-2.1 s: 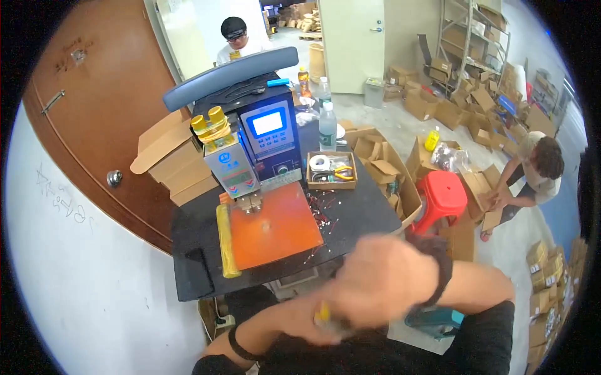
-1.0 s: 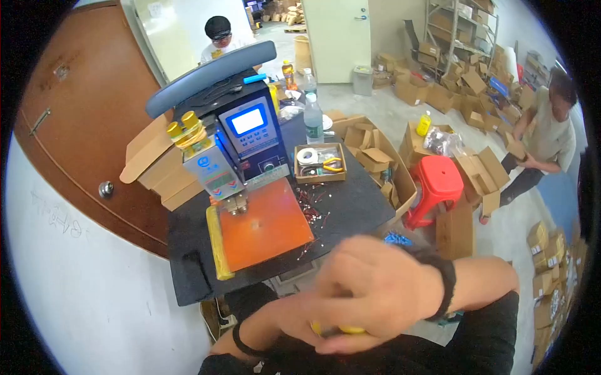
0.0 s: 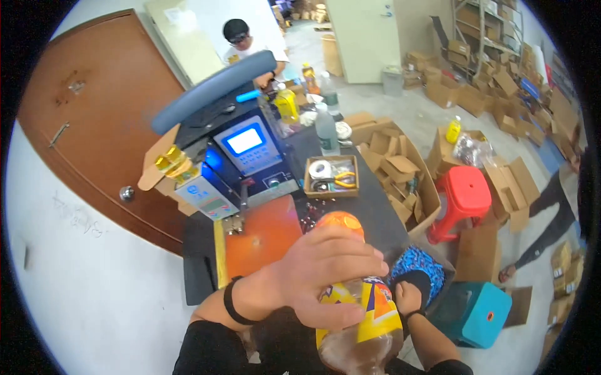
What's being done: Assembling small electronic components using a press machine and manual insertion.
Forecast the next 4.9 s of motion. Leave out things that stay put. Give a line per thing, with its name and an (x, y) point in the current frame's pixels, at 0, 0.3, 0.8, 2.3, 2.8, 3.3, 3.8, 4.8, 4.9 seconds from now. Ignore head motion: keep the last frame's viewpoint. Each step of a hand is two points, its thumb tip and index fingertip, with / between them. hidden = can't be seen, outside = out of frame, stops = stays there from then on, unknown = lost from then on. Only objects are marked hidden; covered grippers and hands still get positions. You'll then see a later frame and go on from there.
plastic drink bottle with yellow and orange label: (353, 298) (297, 290) (140, 325) (194, 317) (211, 315) (232, 319) (193, 301) (257, 285) (268, 270)
left hand: (354, 309)/(379, 271) (305, 322)/(327, 304) (188, 371)/(122, 314) (237, 328)/(168, 289) (250, 325)/(184, 292) (248, 315)/(235, 283) (210, 319)/(189, 304) (268, 294)/(241, 253) (291, 288)/(246, 244)

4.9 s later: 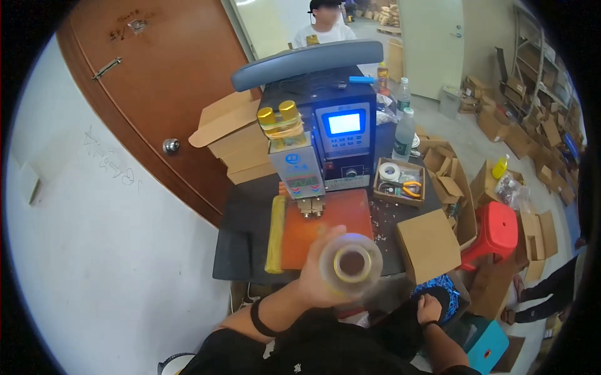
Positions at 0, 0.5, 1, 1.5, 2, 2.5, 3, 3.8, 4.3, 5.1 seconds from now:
plastic drink bottle with yellow and orange label: (350, 264) (349, 274) (347, 285) (380, 292) (368, 258) (369, 277) (363, 281) (345, 281) (351, 290) (344, 295)
left hand: (363, 286)/(340, 233) (364, 294)/(342, 244) (365, 301)/(346, 251) (374, 291)/(398, 253) (402, 246)/(373, 325) (354, 297)/(383, 246) (379, 303)/(359, 244) (363, 297)/(338, 248) (365, 310)/(347, 263) (360, 311)/(340, 267)

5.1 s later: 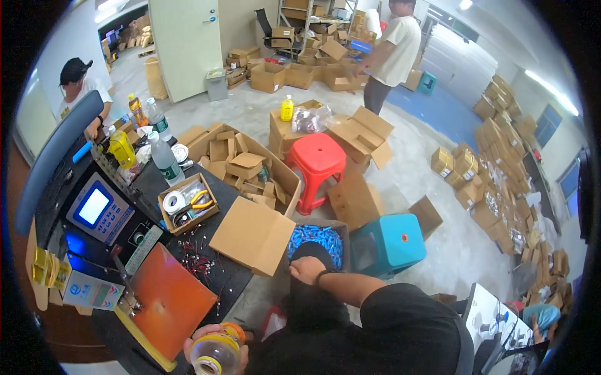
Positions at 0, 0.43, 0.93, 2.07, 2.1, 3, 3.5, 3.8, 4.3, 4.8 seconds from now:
plastic drink bottle with yellow and orange label: (218, 350) (219, 354) (220, 354) (222, 354) (222, 354) (234, 361) (254, 365) (253, 364) (245, 370) (235, 374)
left hand: (247, 344)/(188, 337) (249, 347)/(183, 337) (253, 348)/(189, 339) (253, 349)/(196, 337) (254, 349)/(196, 337) (267, 354)/(204, 347) (268, 360)/(228, 346) (273, 362)/(242, 346) (266, 372)/(227, 356) (259, 370)/(205, 363)

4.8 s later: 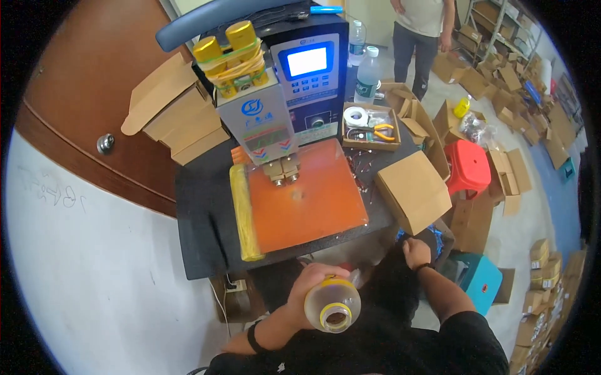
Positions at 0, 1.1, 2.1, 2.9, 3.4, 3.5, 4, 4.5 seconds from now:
plastic drink bottle with yellow and orange label: (332, 303) (375, 289) (352, 315) (193, 182) (198, 180) (196, 181) (172, 188) (172, 188)
left hand: (348, 312)/(321, 276) (378, 297)/(375, 262) (358, 325)/(354, 286) (211, 181)/(177, 171) (216, 180)/(184, 170) (213, 181)/(182, 170) (290, 358)/(279, 356) (278, 361)/(283, 361)

